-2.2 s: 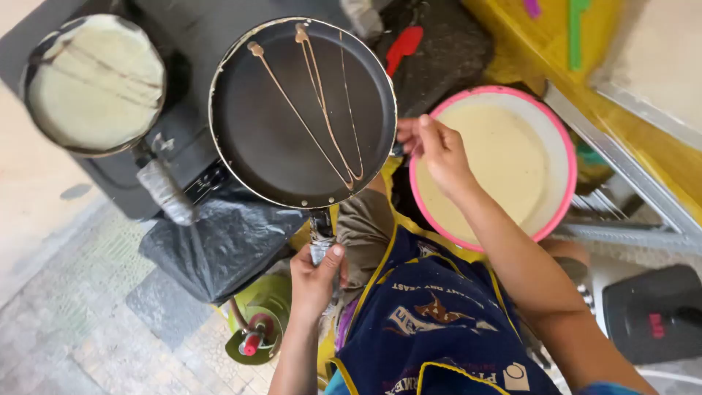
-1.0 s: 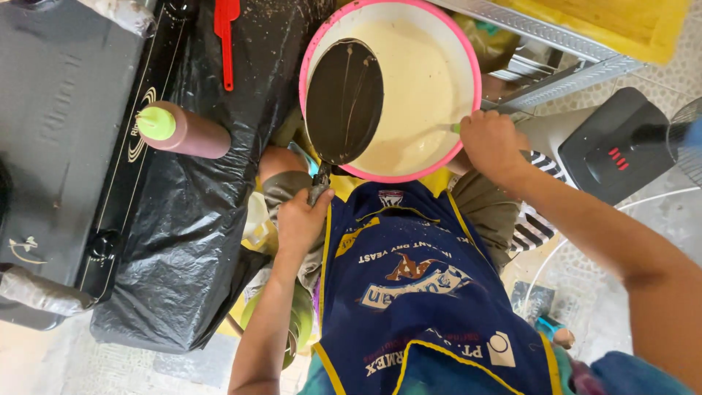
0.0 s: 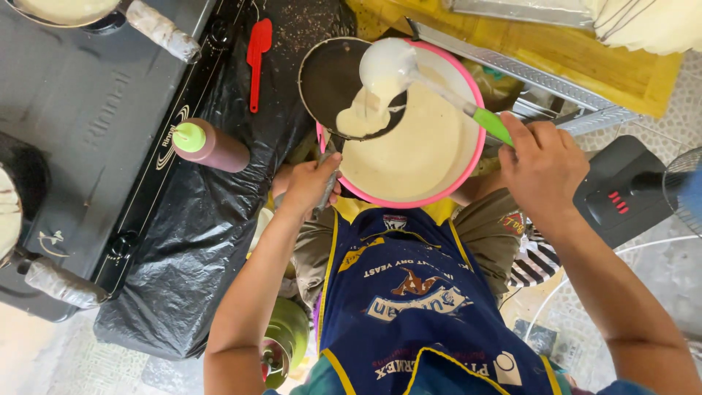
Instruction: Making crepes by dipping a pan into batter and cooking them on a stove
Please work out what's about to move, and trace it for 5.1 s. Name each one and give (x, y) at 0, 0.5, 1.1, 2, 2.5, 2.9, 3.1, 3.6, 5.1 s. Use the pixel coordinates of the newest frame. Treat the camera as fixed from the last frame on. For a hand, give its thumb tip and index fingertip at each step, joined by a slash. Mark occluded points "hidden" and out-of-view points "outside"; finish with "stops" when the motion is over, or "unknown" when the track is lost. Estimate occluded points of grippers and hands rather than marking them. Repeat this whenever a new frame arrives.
black crepe pan with wrapped handle: (351, 90) (362, 80) (411, 122) (428, 111) (390, 105) (403, 119) (385, 105) (330, 93) hidden
black crepe pan with wrapped handle: (8, 216) (8, 216) (8, 216) (8, 216) (8, 216) (8, 216) (8, 216) (8, 216) outside
ladle with green handle: (444, 93) (441, 112) (446, 114) (493, 95) (473, 161) (454, 181) (445, 190) hidden (435, 214)
left hand: (341, 155)/(337, 176) (375, 174)/(378, 188) (383, 186)/(374, 204) (392, 195)/(388, 210) (342, 182)/(318, 180) (347, 180)/(326, 182) (357, 188)/(338, 195) (355, 178)/(357, 198) unknown
right hand: (517, 142)/(505, 115) (520, 160)/(506, 135) (491, 166)/(494, 138) (538, 158)/(551, 128) (509, 191)/(508, 171) (489, 203)/(481, 189) (470, 202)/(465, 192) (149, 275)/(155, 242) outside

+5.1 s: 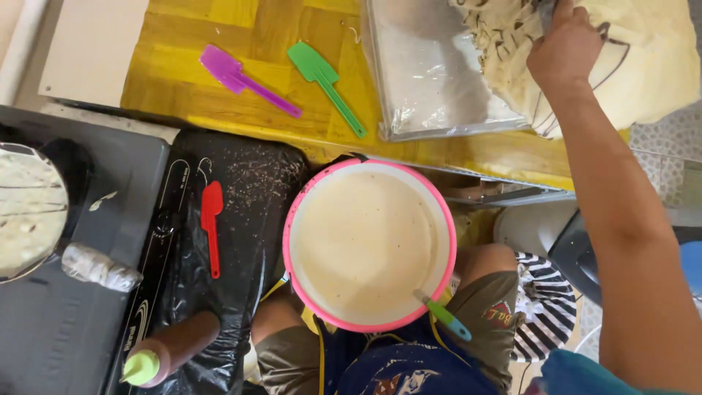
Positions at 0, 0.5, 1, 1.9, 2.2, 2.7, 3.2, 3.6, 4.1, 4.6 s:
black crepe pan with wrapped handle: (546, 9) hidden hidden outside (295, 296) (354, 293) outside (115, 386) (322, 268) (329, 238)
ladle with green handle: (433, 307) (433, 307) (433, 307) (433, 307) (433, 307) (433, 307) (433, 307) (434, 289) (436, 264) (454, 255)
chocolate squeeze bottle with green cap: (175, 346) (175, 346) (175, 346) (172, 329) (354, 361) (427, 318) (222, 325) (194, 339) (163, 354) (163, 354)
right hand: (542, 41)/(561, 6) (566, 37)/(558, 24) (506, 22)/(517, 15) (170, 347)/(163, 298) outside/(323, 325) (401, 352)/(407, 289) (218, 356)/(212, 286) (228, 351)/(221, 315) (458, 281)/(460, 285) (520, 297)/(503, 265)

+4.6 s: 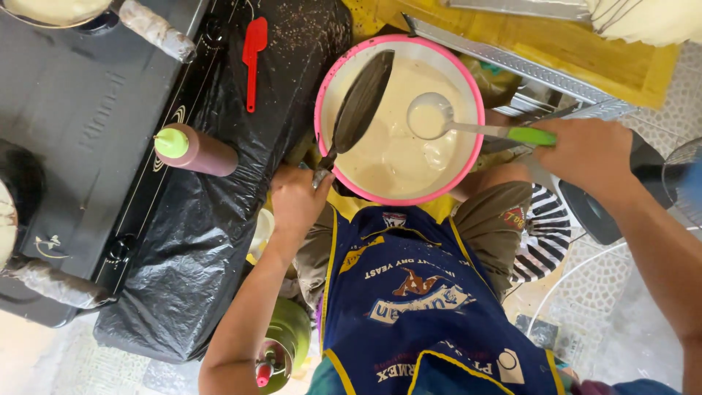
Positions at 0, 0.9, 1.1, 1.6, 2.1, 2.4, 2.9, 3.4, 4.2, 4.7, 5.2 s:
black crepe pan with wrapped handle: (362, 102) (359, 88) (372, 69) (420, 118) (430, 106) (418, 103) (375, 99) (402, 114) (371, 91) outside outside
black crepe pan with wrapped handle: (57, 10) (57, 10) (57, 10) (57, 10) (57, 10) (57, 10) (57, 10) (57, 10) (57, 10) outside outside
ladle with green handle: (483, 129) (434, 88) (439, 117) (456, 111) (484, 96) (477, 106) (485, 117) (459, 170) (465, 187) stops
left hand: (333, 177)/(308, 190) (354, 177)/(365, 189) (370, 162)/(378, 176) (385, 178)/(377, 194) (389, 191)/(385, 205) (383, 190)/(381, 205) (352, 182)/(331, 191) (346, 185)/(327, 177) (358, 177)/(358, 195) (163, 24)/(185, 42) (119, 34)/(167, 27)
right hand: (546, 148)/(533, 127) (500, 131)/(487, 105) (508, 158)/(492, 134) (496, 155)/(500, 131) (534, 155)/(534, 124) (528, 163)/(531, 133) (521, 158)/(526, 136) (493, 191)/(480, 180) (206, 53)/(207, 37) outside outside

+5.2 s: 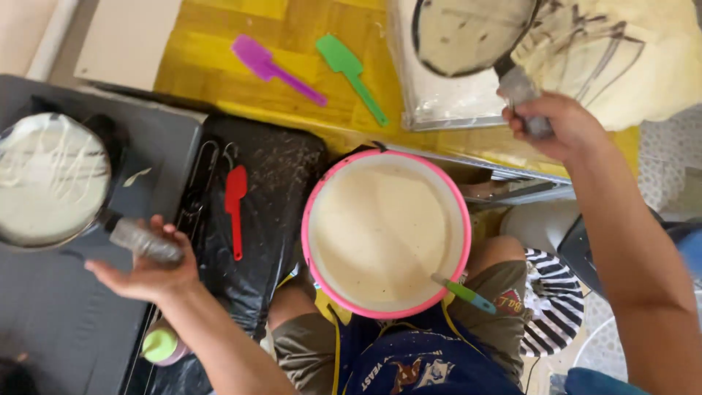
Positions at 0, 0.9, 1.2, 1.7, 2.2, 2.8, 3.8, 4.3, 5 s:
black crepe pan with wrapped handle: (47, 180) (84, 203) stops
black crepe pan with wrapped handle: (475, 24) (537, 2) (213, 185) outside (361, 285) (362, 278) (306, 287) (390, 253) (399, 269)
chocolate squeeze bottle with green cap: (167, 343) (167, 343) (167, 343) (182, 327) (416, 295) (462, 301) (204, 307) stops
left hand: (97, 264)/(145, 228) (344, 272)/(347, 259) (372, 293)/(326, 262) outside (368, 367)/(366, 373) (370, 363)/(368, 374) outside (388, 362)/(380, 367) (395, 374)/(381, 382)
right hand: (519, 111)/(504, 100) (534, 42)/(551, 2) (360, 229)/(339, 272) (179, 339)/(176, 290) (398, 320)/(398, 264) (424, 304)/(439, 256) (361, 250)/(366, 242) (556, 309)/(561, 294) (563, 293)/(567, 285)

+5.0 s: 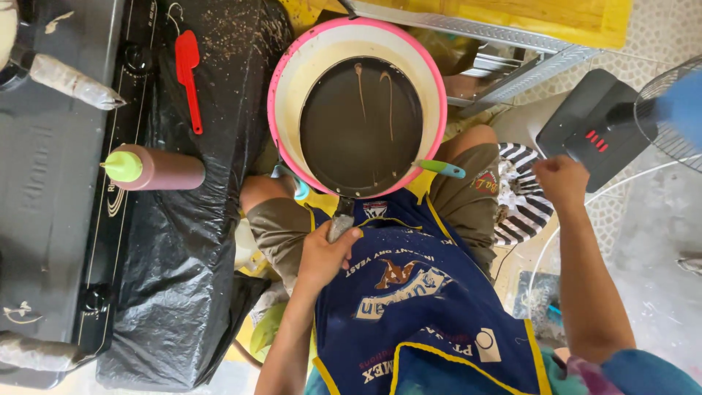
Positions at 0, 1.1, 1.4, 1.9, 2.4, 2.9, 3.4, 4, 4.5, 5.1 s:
black crepe pan with wrapped handle: (35, 352) (35, 352) (35, 352) (35, 352) (35, 352) (35, 352) (35, 352) (35, 352) (35, 352) outside
black crepe pan with wrapped handle: (361, 127) (315, 108) (315, 98) (293, 99) (343, 81) (374, 111) (377, 102) (336, 108) (334, 101) (248, 91)
ladle with green handle: (434, 167) (443, 105) (388, 105) (365, 71) (374, 113) (410, 89) (427, 77) (419, 150) (415, 170) (429, 173)
left hand: (357, 230)/(345, 240) (300, 184)/(273, 198) (306, 168)/(302, 186) (296, 174)/(316, 188) (339, 155)/(352, 172) (357, 189)/(354, 200) (359, 191)/(358, 200) (301, 182)/(278, 184) (317, 192)/(298, 185) (233, 207)/(243, 212)
right hand: (531, 165)/(536, 158) (509, 108)/(497, 90) (462, 121)/(447, 95) (439, 99)/(422, 78) (449, 141)/(435, 121) (463, 131)/(463, 104) (470, 120)/(479, 94) (450, 165)/(445, 156) (430, 177)/(427, 165) outside/(13, 357)

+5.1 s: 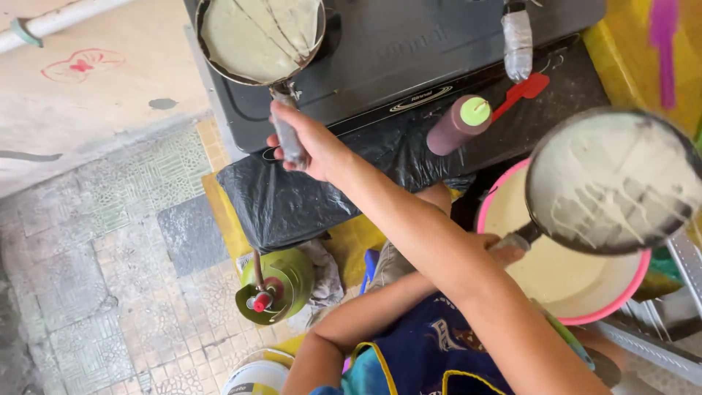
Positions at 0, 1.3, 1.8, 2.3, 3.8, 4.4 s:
black crepe pan with wrapped handle: (261, 29) outside outside outside (552, 229) (583, 230)
black crepe pan with wrapped handle: (612, 181) hidden hidden hidden (297, 52) (297, 52)
chocolate squeeze bottle with green cap: (458, 124) (458, 124) (458, 124) (458, 124) (624, 284) (665, 337)
right hand: (278, 110)/(270, 121) outside outside outside (581, 289)/(610, 245) (632, 312)/(663, 289)

